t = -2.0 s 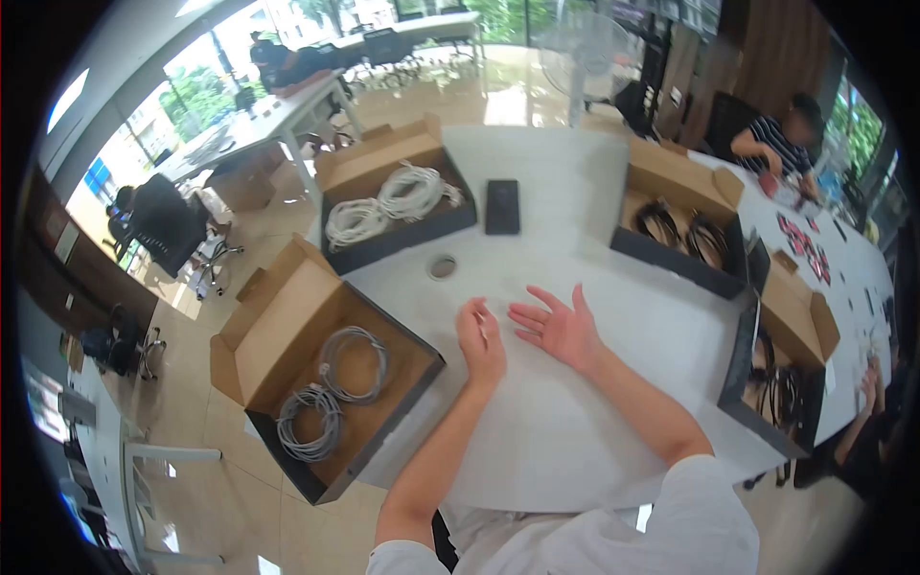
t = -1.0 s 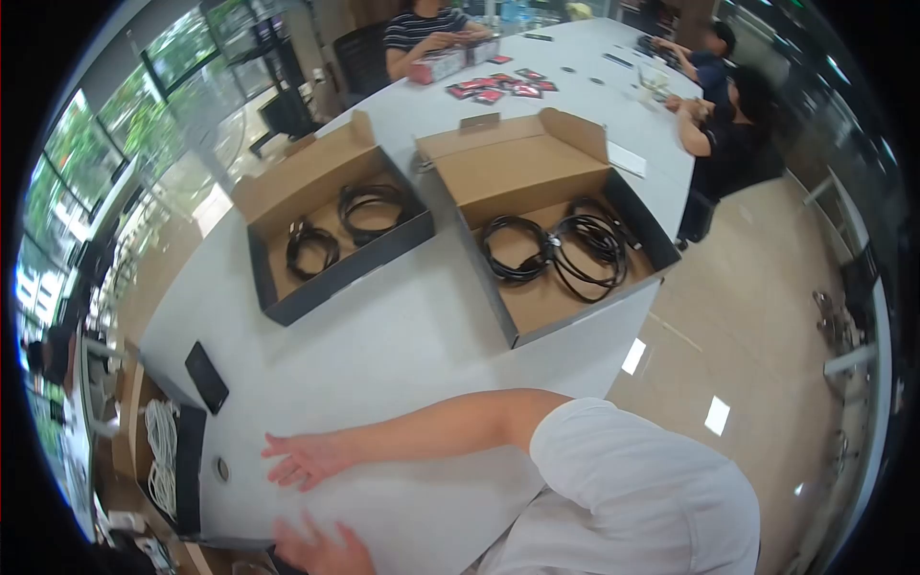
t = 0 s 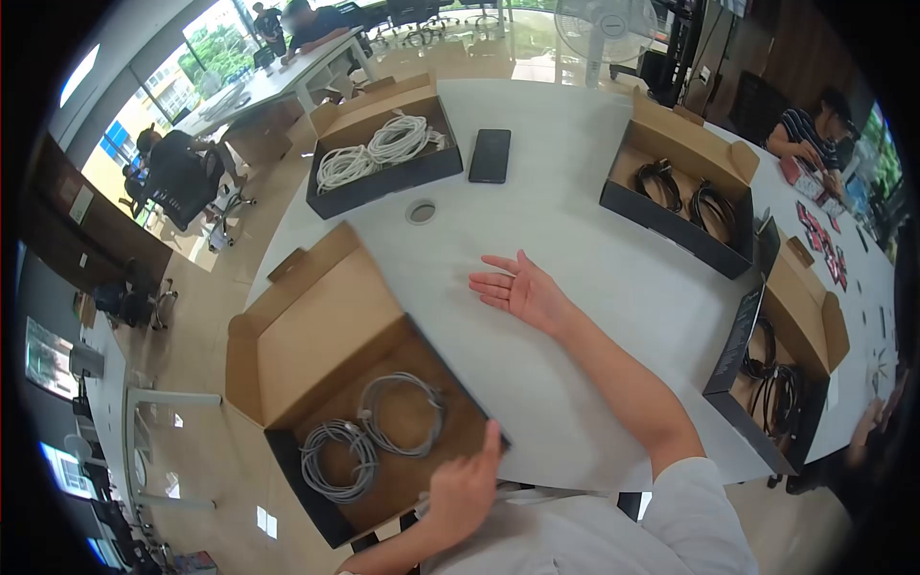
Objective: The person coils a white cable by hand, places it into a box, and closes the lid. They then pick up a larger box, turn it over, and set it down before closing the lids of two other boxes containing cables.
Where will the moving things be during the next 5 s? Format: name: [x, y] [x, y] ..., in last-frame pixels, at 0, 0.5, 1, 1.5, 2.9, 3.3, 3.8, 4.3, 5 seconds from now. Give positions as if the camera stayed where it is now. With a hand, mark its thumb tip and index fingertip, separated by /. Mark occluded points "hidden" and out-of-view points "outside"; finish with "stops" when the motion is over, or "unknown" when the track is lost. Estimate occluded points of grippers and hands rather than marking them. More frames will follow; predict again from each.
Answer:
TP-Link cardboard box with gray cables: [367, 410] [447, 398] [483, 357] [489, 365] [487, 377] [490, 389] [492, 402] [498, 410] [494, 418]
left hand: [492, 466]/[495, 425] [567, 500]/[595, 464] [605, 477]/[629, 443] [459, 425]/[422, 381] [310, 422]/[334, 381] [327, 429]/[347, 411] [363, 465]/[359, 442] [390, 487]/[368, 459] [390, 484]/[361, 455]
right hand: [523, 248]/[483, 260] [527, 258]/[506, 255] [653, 244]/[636, 224] [650, 270]/[632, 237] [627, 348]/[624, 318] [638, 373]/[648, 312] [625, 438]/[622, 393] [604, 475]/[628, 430] [596, 481]/[619, 441]

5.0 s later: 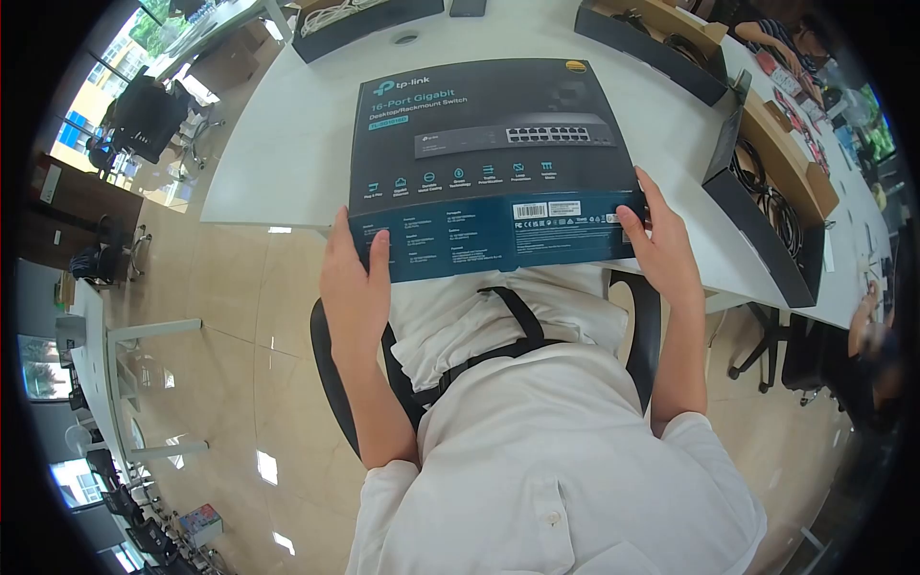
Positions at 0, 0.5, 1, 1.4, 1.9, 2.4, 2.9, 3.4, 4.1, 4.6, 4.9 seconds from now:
TP-Link cardboard box with gray cables: [493, 170] [492, 158] [495, 162] [496, 162] [494, 159] [494, 148] [520, 168] [486, 125] [492, 114] [510, 124] [533, 145]
left hand: [376, 230]/[343, 208] [379, 215]/[349, 188] [379, 215]/[351, 187] [378, 214]/[350, 187] [385, 237]/[359, 189] [387, 236]/[363, 196] [256, 224]/[242, 182] [266, 83]/[282, 114] [295, 104]/[295, 97] [284, 153]/[295, 136] [338, 159]/[334, 147]
right hand: [623, 205]/[634, 172] [550, 305]/[546, 294] [552, 277]/[546, 274] [555, 269]/[548, 254] [588, 318]/[586, 290] [611, 234]/[628, 192] [737, 205]/[755, 159] [605, 67]/[594, 20] [583, 99]/[573, 65] [614, 163]/[607, 126] [610, 229]/[607, 213]

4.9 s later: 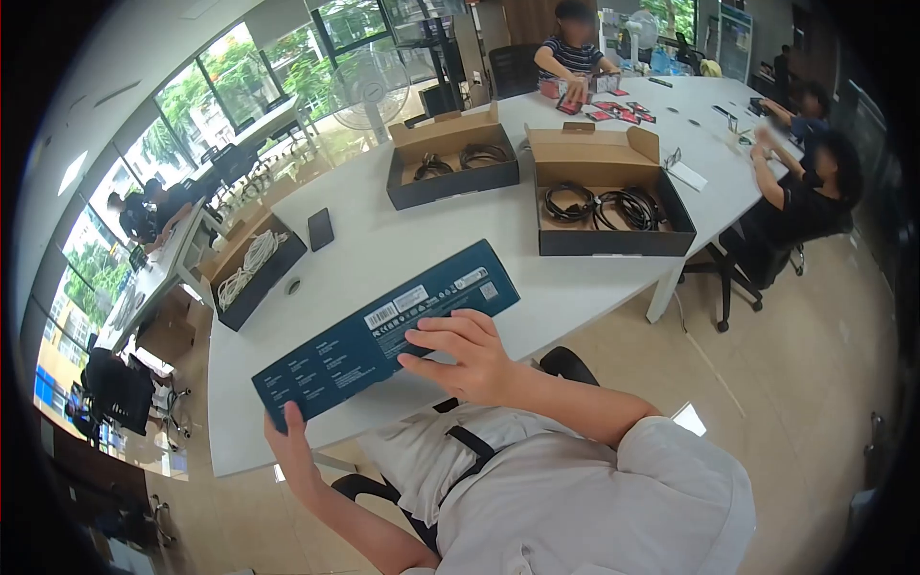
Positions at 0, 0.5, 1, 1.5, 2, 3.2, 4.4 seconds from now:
TP-Link cardboard box with gray cables: [388, 333] [399, 299] [379, 323] [362, 316] [351, 336] stops
TP-Link cardboard box with black power cords: [453, 158] [453, 158] [453, 158] [453, 158] [455, 165] [441, 197] [430, 200]
left hand: [284, 401]/[281, 394] [339, 355]/[303, 326] [299, 369]/[285, 350] [337, 225]/[333, 191] [400, 209]/[403, 180] [356, 160]/[357, 175] [386, 177]/[380, 165]
right hand: [427, 363]/[410, 360] [438, 320]/[424, 283] [437, 301]/[427, 253] [411, 299]/[395, 257] [451, 227]/[448, 212] [491, 197]/[511, 175] [491, 199]/[509, 180]

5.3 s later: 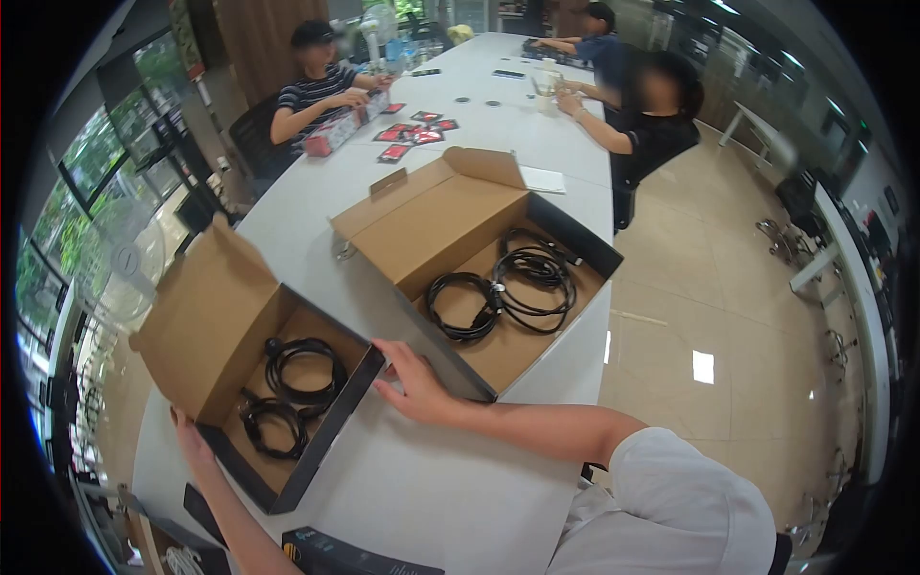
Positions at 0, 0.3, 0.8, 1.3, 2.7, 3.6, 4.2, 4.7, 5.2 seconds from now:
TP-Link cardboard box with black power cords: [273, 381] [262, 388] [260, 398] [259, 395] [250, 389] [265, 388] stops
left hand: [177, 407]/[175, 397] [184, 423]/[168, 405] [198, 451]/[187, 432] [210, 461]/[191, 434] [185, 454]/[187, 438] [217, 448]/[229, 457] [211, 452]/[217, 458] stops
right hand: [380, 384]/[378, 341] [387, 372]/[377, 338] [390, 364]/[379, 342] [313, 304]/[327, 250] [326, 446]/[296, 422] [350, 349]/[349, 326] [354, 346]/[351, 329] stops

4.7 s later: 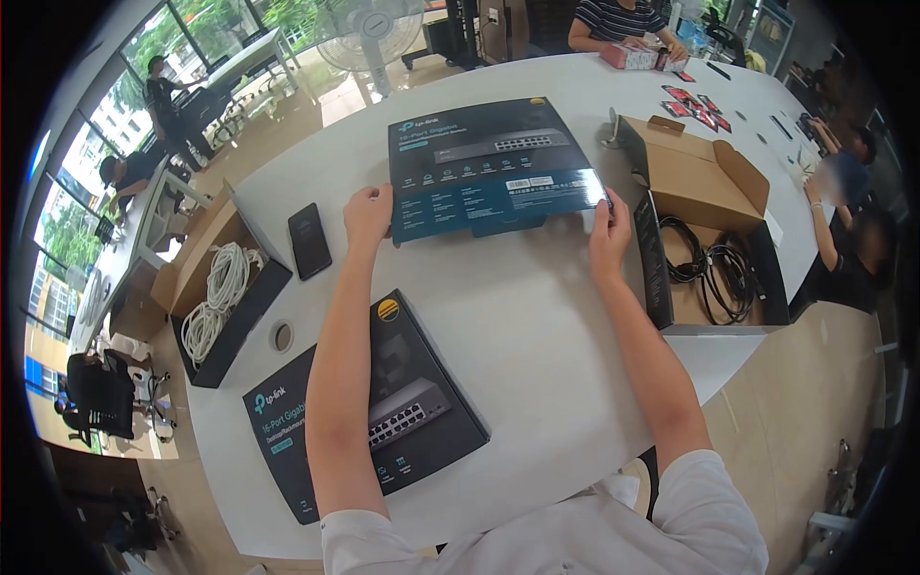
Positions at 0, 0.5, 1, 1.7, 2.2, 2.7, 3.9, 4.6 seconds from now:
TP-Link cardboard box with black power cords: [492, 170] [490, 169] [492, 174] [504, 138] [530, 192] [523, 204] [524, 212] [515, 215]
left hand: [386, 183]/[385, 197] [387, 187]/[390, 201] [393, 180]/[399, 210] [322, 142]/[360, 142] [329, 111]/[361, 112] [362, 119]/[381, 123] [463, 177]/[452, 156] [479, 222]/[454, 195]
right hand: [602, 201]/[604, 190] [597, 202]/[601, 188] [576, 204]/[595, 185] [650, 176]/[650, 156] [703, 168]/[690, 153] [712, 159]/[698, 129] [682, 173]/[670, 170] [666, 186]/[664, 133]

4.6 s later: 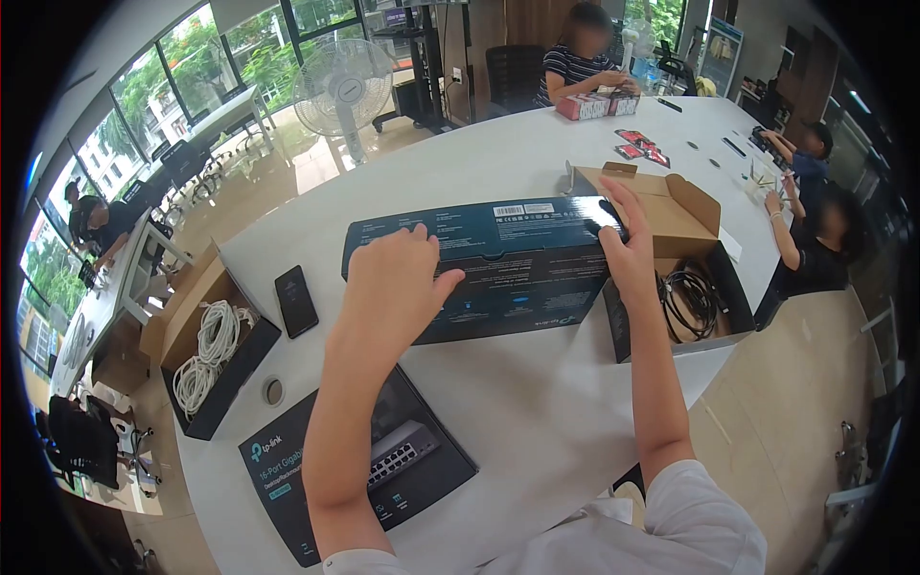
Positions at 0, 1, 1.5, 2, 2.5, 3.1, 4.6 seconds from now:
TP-Link cardboard box with gray cables: [359, 453] [359, 453] [359, 453] [359, 453] [387, 515] outside [248, 472]
TP-Link cardboard box with black power cords: [482, 269] [484, 325] [354, 464] [314, 494] [316, 492] [250, 563] [257, 486]
left hand: [453, 277]/[430, 255] [328, 322]/[315, 299] [273, 533]/[244, 512] [298, 569]/[273, 559] [307, 572]/[274, 561] outside [292, 420]/[271, 406]
right hand: [609, 228]/[603, 183] [623, 356]/[632, 302] [539, 474]/[567, 395] [470, 468]/[470, 425] [471, 477]/[464, 431] [368, 547]/[330, 523] [662, 350]/[673, 321]

